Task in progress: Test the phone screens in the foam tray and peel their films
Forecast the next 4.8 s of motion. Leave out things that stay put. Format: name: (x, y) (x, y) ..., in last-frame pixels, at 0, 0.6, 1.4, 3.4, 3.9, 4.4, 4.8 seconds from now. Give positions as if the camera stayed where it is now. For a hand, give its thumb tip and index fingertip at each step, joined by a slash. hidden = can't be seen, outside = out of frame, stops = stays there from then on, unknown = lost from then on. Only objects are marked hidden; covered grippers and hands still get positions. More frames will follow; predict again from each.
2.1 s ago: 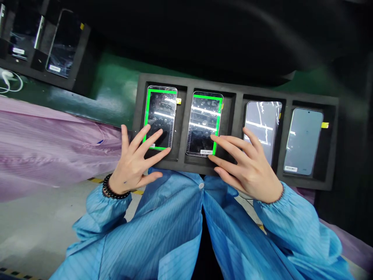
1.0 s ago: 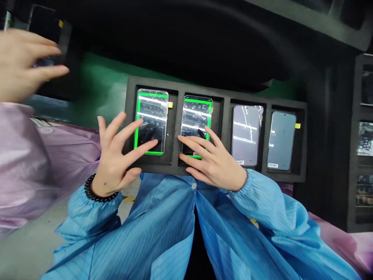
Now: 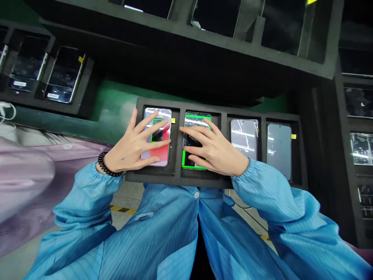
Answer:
left hand: (161, 154)/(170, 142) (141, 178)/(161, 155) (156, 182)/(168, 162) (136, 150)/(145, 116) (142, 150)/(155, 126) (125, 134)/(135, 109) (120, 119)/(122, 98)
right hand: (190, 155)/(185, 150) (190, 176)/(184, 169) (187, 173)/(185, 169) unknown

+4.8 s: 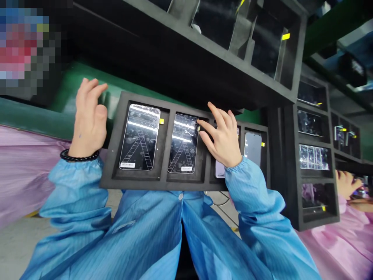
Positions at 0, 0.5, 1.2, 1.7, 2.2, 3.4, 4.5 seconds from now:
left hand: (104, 109)/(107, 85) (104, 110)/(109, 89) (107, 110)/(113, 93) stops
right hand: (200, 131)/(197, 122) (195, 138)/(191, 131) (189, 150)/(187, 140) (172, 186)/(170, 172) (183, 162)/(176, 155) (188, 159)/(185, 149) (199, 129)/(196, 122)

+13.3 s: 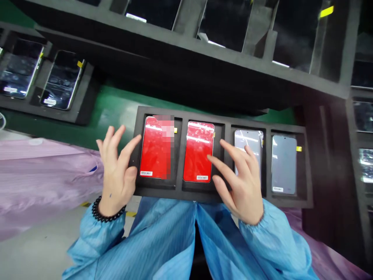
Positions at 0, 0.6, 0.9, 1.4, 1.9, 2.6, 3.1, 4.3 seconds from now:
smartphone with screen film and yellow tab: (199, 152) (199, 152) (199, 152) (199, 152) (199, 152) (199, 152) (199, 152) (236, 144)
left hand: (134, 166)/(138, 135) (139, 203)/(146, 173) (138, 203)/(144, 170) (137, 201)/(132, 171) (137, 200)/(129, 173) (137, 202)/(139, 166) (187, 165)/(193, 142) (260, 119)/(276, 152)
right hand: (215, 173)/(209, 159) (195, 193)/(190, 179) (193, 192)/(188, 177) (193, 193)/(188, 172) (195, 192)/(192, 170) (205, 187)/(196, 176) (212, 132)/(210, 134) (320, 117)/(310, 126)

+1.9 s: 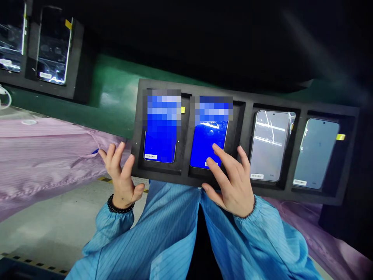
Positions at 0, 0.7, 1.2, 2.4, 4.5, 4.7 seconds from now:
smartphone with screen film and yellow tab: (209, 135) (209, 135) (209, 135) (261, 128) (215, 136) (212, 136)
left hand: (141, 184)/(131, 156) (141, 185)/(142, 149) (196, 151)/(204, 124) (325, 83)/(327, 139) (228, 116)/(247, 144) unknown
right hand: (204, 181)/(202, 156) (215, 176)/(206, 163) (230, 113)/(225, 116) outside (268, 195)/(259, 174) (263, 193)/(260, 170)

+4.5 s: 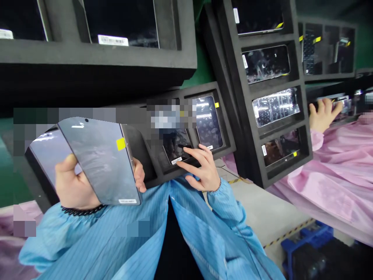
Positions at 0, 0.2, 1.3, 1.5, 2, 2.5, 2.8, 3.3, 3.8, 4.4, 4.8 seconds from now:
smartphone with screen film and yellow tab: (104, 161) (104, 161) (103, 160) (103, 160) (103, 158) (104, 160) (102, 160) (103, 161) (108, 163) (117, 161) (116, 161)
right hand: (184, 176)/(175, 163) (183, 176)/(175, 159) (184, 177)/(176, 158) (182, 176)/(174, 160) (182, 177)/(175, 158) (217, 164)/(210, 144) (222, 159)/(208, 147) (220, 160)/(208, 148) (217, 150)/(222, 131) (198, 132)/(227, 104) (211, 141)/(239, 116)

